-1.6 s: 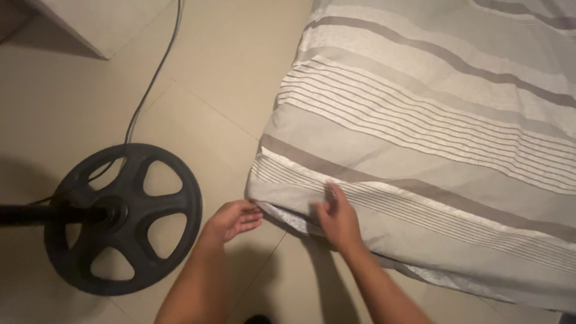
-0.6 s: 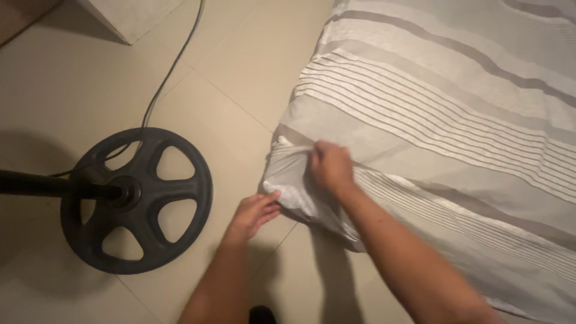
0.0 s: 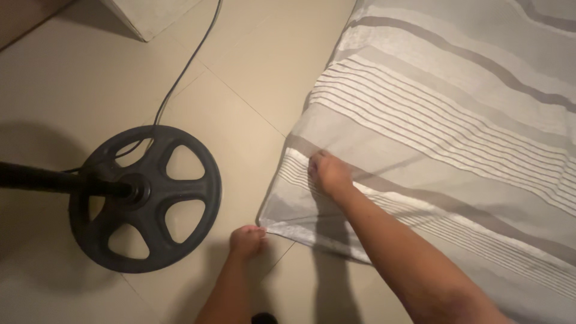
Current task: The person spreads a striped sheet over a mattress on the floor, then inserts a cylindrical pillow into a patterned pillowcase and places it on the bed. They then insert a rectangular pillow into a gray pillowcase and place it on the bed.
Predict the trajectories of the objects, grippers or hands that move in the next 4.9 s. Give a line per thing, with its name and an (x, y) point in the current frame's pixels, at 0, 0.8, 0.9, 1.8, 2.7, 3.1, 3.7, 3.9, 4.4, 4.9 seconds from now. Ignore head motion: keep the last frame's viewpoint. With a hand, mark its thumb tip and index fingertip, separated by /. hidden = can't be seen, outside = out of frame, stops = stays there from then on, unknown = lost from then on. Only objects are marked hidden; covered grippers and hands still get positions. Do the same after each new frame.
mattress with gray striped sheet: (445, 140) (437, 130) (437, 131) (404, 127) (437, 76) hidden hidden hidden hidden hidden
left hand: (261, 223)/(262, 225) (280, 172)/(279, 175) (288, 171)/(283, 174) (243, 144)/(237, 154) (362, 192)/(340, 193) (504, 75)/(435, 78) unknown
right hand: (311, 168)/(312, 165) (310, 130)/(308, 126) (318, 119)/(320, 118) (524, 286)/(526, 300) (508, 241)/(504, 250) outside unknown

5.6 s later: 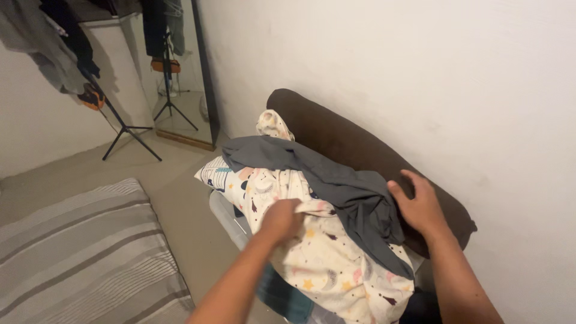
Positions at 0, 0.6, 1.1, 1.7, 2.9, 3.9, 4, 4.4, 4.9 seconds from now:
brown cylindrical pillow: (373, 162) (377, 177) (386, 158) (356, 206) (358, 180) outside outside outside outside
white patterned pillowcase: (324, 248) (327, 245) (323, 238) (323, 273) (166, 286) outside outside outside outside
left hand: (302, 215)/(302, 212) (283, 217)/(272, 219) (265, 152)/(270, 148) (278, 207)/(278, 212) (145, 225)/(143, 223) outside outside outside outside
right hand: (390, 189)/(405, 175) (366, 178)/(383, 164) (385, 143)/(400, 132) (357, 169)/(352, 167) (355, 160)/(361, 144) outside/(129, 294) outside/(100, 321) outside outside

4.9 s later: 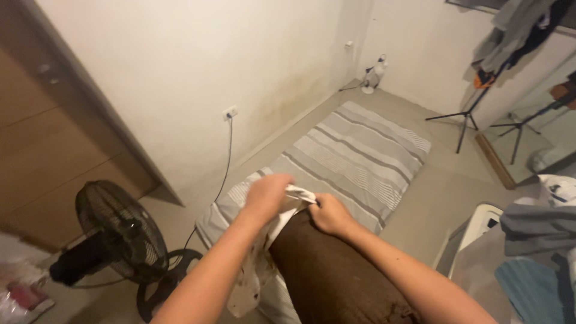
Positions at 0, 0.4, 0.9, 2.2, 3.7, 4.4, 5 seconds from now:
brown cylindrical pillow: (333, 274) (371, 259) (396, 249) (401, 282) (389, 286) (376, 278) (359, 270)
white patterned pillowcase: (270, 229) (266, 220) (275, 213) (250, 210) (293, 192) (288, 202) (306, 188)
left hand: (288, 193)/(292, 188) (192, 212)/(191, 203) (169, 201)/(170, 192) (269, 186)/(222, 173) (305, 184)/(276, 184) (296, 200)/(267, 201) (297, 194)/(295, 185)
right hand: (311, 206)/(309, 207) (351, 201)/(344, 199) (382, 194)/(377, 198) (369, 242)/(367, 254) (359, 251)/(354, 257) (353, 236)/(347, 241) (341, 211)/(340, 221)

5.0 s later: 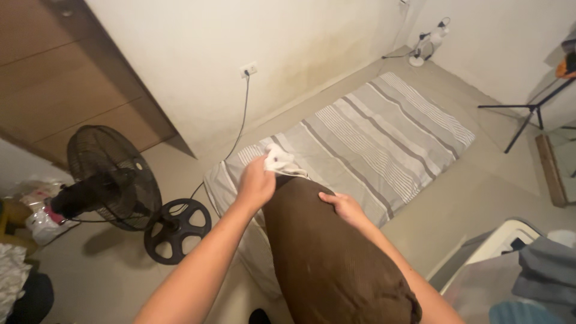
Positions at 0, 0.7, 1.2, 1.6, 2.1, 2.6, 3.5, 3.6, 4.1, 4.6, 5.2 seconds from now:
brown cylindrical pillow: (328, 257) (288, 209) (312, 196) (319, 212) (310, 201) (312, 209) (262, 248) (269, 235) (290, 221) (269, 238) (256, 243)
white patterned pillowcase: (281, 164) (309, 132) (285, 148) (318, 158) (293, 154) (320, 158) (263, 166) (272, 164) (276, 185) (249, 215) (253, 243)
left hand: (268, 169)/(270, 160) (289, 126)/(303, 130) (264, 149)/(272, 144) (310, 167)/(304, 165) (248, 150)/(261, 137) (308, 148)/(307, 157) (273, 183)/(274, 176) (260, 178)/(256, 168) (287, 119)/(293, 122) (270, 167)/(275, 146) (257, 215)/(250, 189)
right hand: (322, 193)/(321, 203) (326, 199)/(316, 198) (352, 195)/(347, 193) (346, 185)/(340, 186) (359, 193)/(356, 189) (340, 207)/(337, 204) (272, 178)/(280, 170) (276, 169)/(287, 162) (282, 178)/(300, 150) (271, 192)/(268, 181) (269, 213)/(267, 212)

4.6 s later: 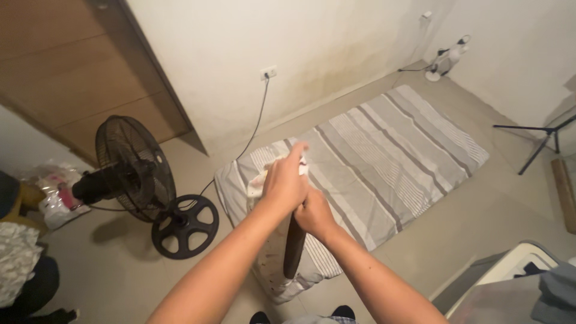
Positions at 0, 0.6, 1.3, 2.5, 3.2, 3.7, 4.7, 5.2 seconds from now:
brown cylindrical pillow: (293, 245) (279, 249) (281, 246) (279, 250) (275, 248) (269, 228) (253, 203) (266, 203)
white patterned pillowcase: (275, 221) (276, 249) (274, 246) (272, 249) (269, 246) (269, 228) (253, 203) (266, 203)
left hand: (297, 174)/(303, 153) (283, 221)/(277, 194) (277, 208)/(277, 205) (273, 208)/(269, 206) (275, 225)/(269, 227) (256, 200)/(252, 204) (119, 161)/(119, 158) (106, 206)/(104, 204)
right hand: (296, 198)/(294, 187) (291, 218)/(289, 218) (293, 214)/(291, 198) (292, 225)/(291, 225) (285, 228)/(283, 229) (290, 221)/(291, 222) (341, 208)/(343, 209) (369, 180)/(372, 181)

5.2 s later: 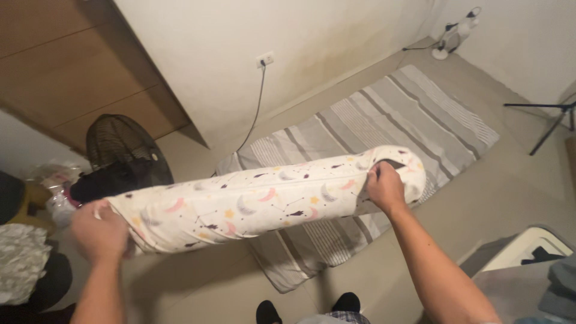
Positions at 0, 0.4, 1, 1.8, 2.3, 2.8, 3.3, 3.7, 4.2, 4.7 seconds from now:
brown cylindrical pillow: (265, 200) (306, 176) (335, 145) (318, 199) (308, 215) (286, 187) (362, 99) (466, 7) stops
white patterned pillowcase: (265, 200) (306, 176) (335, 145) (318, 199) (308, 215) (286, 187) (362, 99) (466, 7) stops
left hand: (106, 206)/(105, 204) (235, 199)/(233, 181) (328, 163)/(326, 157) (305, 200)/(301, 201) (287, 207)/(282, 206) (274, 188)/(269, 188) (331, 139)/(325, 141) (377, 89)/(367, 70) (355, 123)/(345, 112) (323, 151)/(318, 137)
right hand: (372, 172)/(375, 173) (355, 143)/(360, 140) (329, 156)/(332, 152) (364, 108)/(371, 107) (375, 166)/(374, 170) (353, 201)/(348, 191) (334, 179)/(360, 167) (402, 129)/(419, 136) (442, 139)/(454, 141) (450, 190)/(460, 194)

